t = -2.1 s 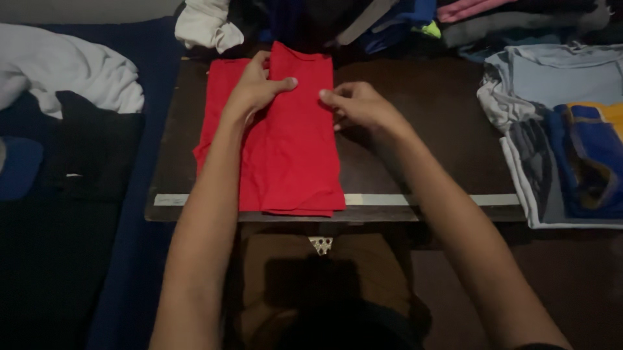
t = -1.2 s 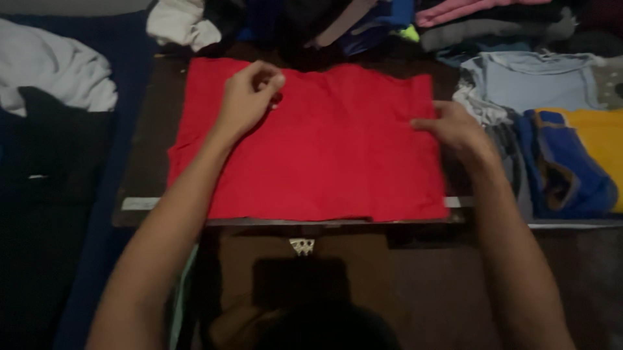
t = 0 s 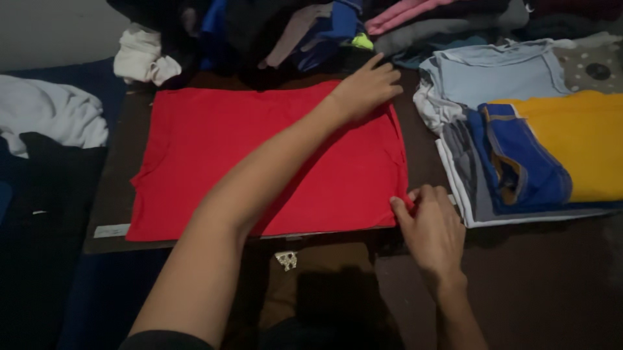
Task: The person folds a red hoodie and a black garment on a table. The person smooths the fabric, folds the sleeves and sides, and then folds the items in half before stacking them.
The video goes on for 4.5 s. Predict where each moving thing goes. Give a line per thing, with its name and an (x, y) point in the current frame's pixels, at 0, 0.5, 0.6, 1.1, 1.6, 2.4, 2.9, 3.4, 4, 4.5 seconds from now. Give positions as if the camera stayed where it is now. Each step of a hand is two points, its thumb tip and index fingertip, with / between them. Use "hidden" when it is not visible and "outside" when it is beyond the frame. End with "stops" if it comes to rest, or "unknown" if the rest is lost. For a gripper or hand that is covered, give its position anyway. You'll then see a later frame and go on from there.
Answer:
red hoodie: (268, 160) (260, 165) (246, 168) (253, 162) (297, 163) (278, 147) (281, 145) (288, 143) (279, 150) (268, 147)
left hand: (385, 100)/(396, 93) (351, 82)/(358, 79) (324, 81)/(338, 78) (313, 99)/(314, 86) (341, 84)/(344, 70) (284, 72)/(288, 57) (282, 81)/(283, 66) (258, 89)/(259, 75) (233, 101)/(234, 85) (218, 107)/(219, 95)
right hand: (394, 200)/(414, 199) (373, 200)/(387, 193) (348, 206)/(357, 198) (347, 224)/(323, 182) (370, 219)/(349, 174) (309, 211)/(286, 170) (310, 202)/(286, 161) (286, 205)/(262, 167) (246, 217)/(222, 179) (240, 222)/(216, 189)

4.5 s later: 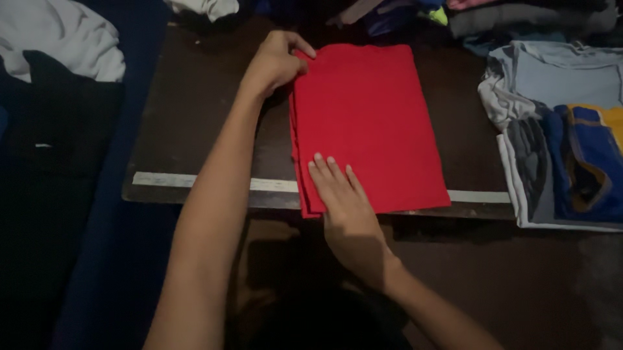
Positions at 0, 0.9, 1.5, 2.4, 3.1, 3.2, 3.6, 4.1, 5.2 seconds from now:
red hoodie: (365, 128) (365, 152) (360, 146) (398, 17) (371, 138) (371, 141) (372, 128) (360, 128) (351, 135)
left hand: (305, 72)/(308, 59) (375, 157)/(376, 110) (324, 127)/(294, 122) (312, 29)/outside (314, 133)/(289, 87) (313, 140)/(294, 91) (309, 101)/(306, 103) (286, 88)/(289, 90) (383, 91)/(378, 80)
right hand: (334, 204)/(319, 165) (381, 134)/(393, 98) (409, 129)/(417, 129) (473, 59)/(464, 53) (437, 114)/(430, 118) (435, 116)/(429, 119) (437, 103)/(433, 105) (415, 92)/(408, 91) (419, 103)/(424, 88)

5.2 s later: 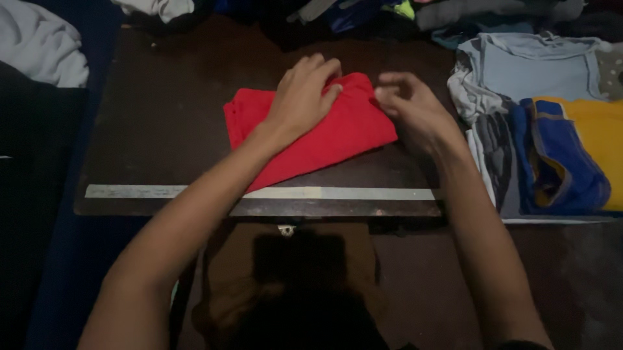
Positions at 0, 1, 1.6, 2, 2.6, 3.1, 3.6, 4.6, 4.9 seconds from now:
red hoodie: (311, 131) (324, 122) (328, 131) (328, 123) (319, 119) (313, 114) (307, 106) (316, 104) (312, 111)
left hand: (338, 86)/(333, 75) (378, 72)/(366, 68) (349, 90)/(340, 93) (349, 77)/(329, 75) (300, 84)/(282, 81) (267, 75)/(246, 62) (246, 69)/(239, 81) (346, 143)/(339, 90) (351, 150)/(346, 97)
right hand: (375, 96)/(380, 81) (398, 119)/(401, 108) (389, 79)/(394, 106) (364, 73)/(375, 85) (358, 74)/(368, 83) (362, 70)/(367, 85) (365, 69)/(370, 78) (387, 76)/(395, 89) (391, 135)/(394, 140)

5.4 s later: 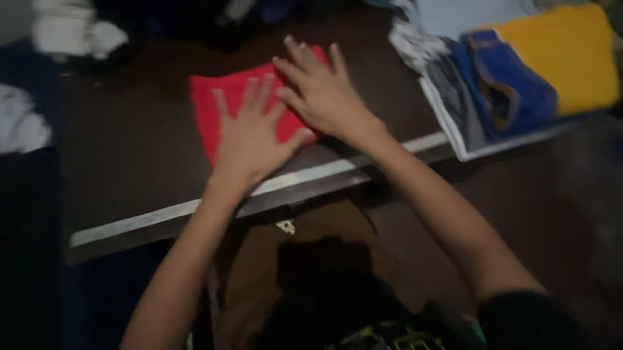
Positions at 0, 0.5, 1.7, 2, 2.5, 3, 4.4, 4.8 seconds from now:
folded yellow and blue garments: (535, 70) (535, 70) outside outside outside (374, 93) (328, 92) (328, 94)
left hand: (307, 130)/(279, 85) (273, 133)/(222, 102) (552, 158)/(542, 147) (564, 128)/(551, 129) (613, 79)/(559, 38) (324, 93)/(324, 64) (296, 150)/(271, 111) (288, 151)/(277, 117)
right hand: (287, 93)/(290, 58) (320, 105)/(343, 69) outside outside outside (413, 81)/(414, 66) (386, 132)/(392, 89) (390, 121)/(385, 100)

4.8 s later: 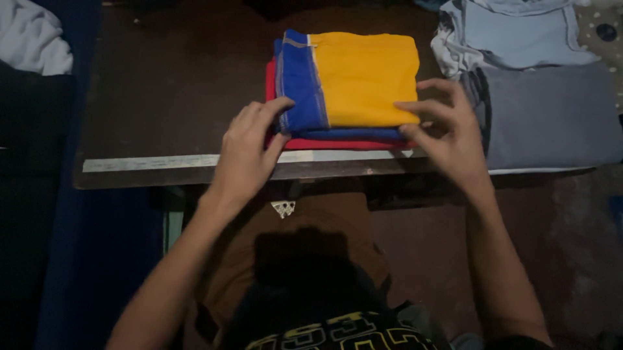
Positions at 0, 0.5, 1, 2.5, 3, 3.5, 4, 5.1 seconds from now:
red hoodie: (336, 144) (363, 146) (434, 155) outside outside (517, 83) stops
folded yellow and blue garments: (348, 86) (372, 94) (450, 119) outside outside outside (580, 77) (580, 77)
left hand: (293, 139)/(288, 102) (310, 95)/(284, 104) (384, 134)/(359, 105) (587, 114)/(584, 52) (587, 116)/(575, 58) (587, 153)/outside (416, 143)/(435, 125) outside
right hand: (401, 129)/(400, 107) (423, 85)/(423, 107) (473, 120)/(470, 110) outside outside outside (451, 127)/(451, 106) outside

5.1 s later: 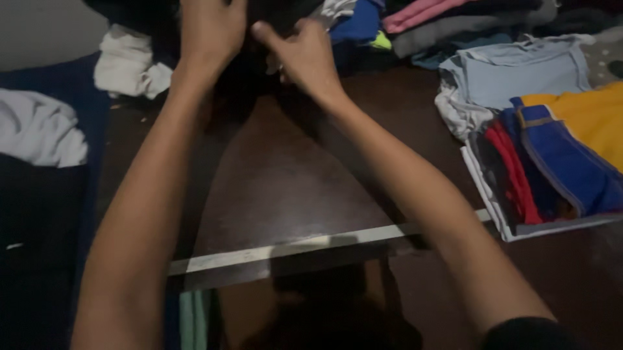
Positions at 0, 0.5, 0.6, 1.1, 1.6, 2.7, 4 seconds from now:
black shorts: (268, 21) (322, 24) (349, 33) (365, 122) (344, 101) (310, 164) (291, 171)
right hand: (263, 29)/(283, 46) outside outside/(425, 1) (408, 5)/(382, 19) outside/(460, 1) (372, 104)/(378, 103) (378, 183)/(364, 184)

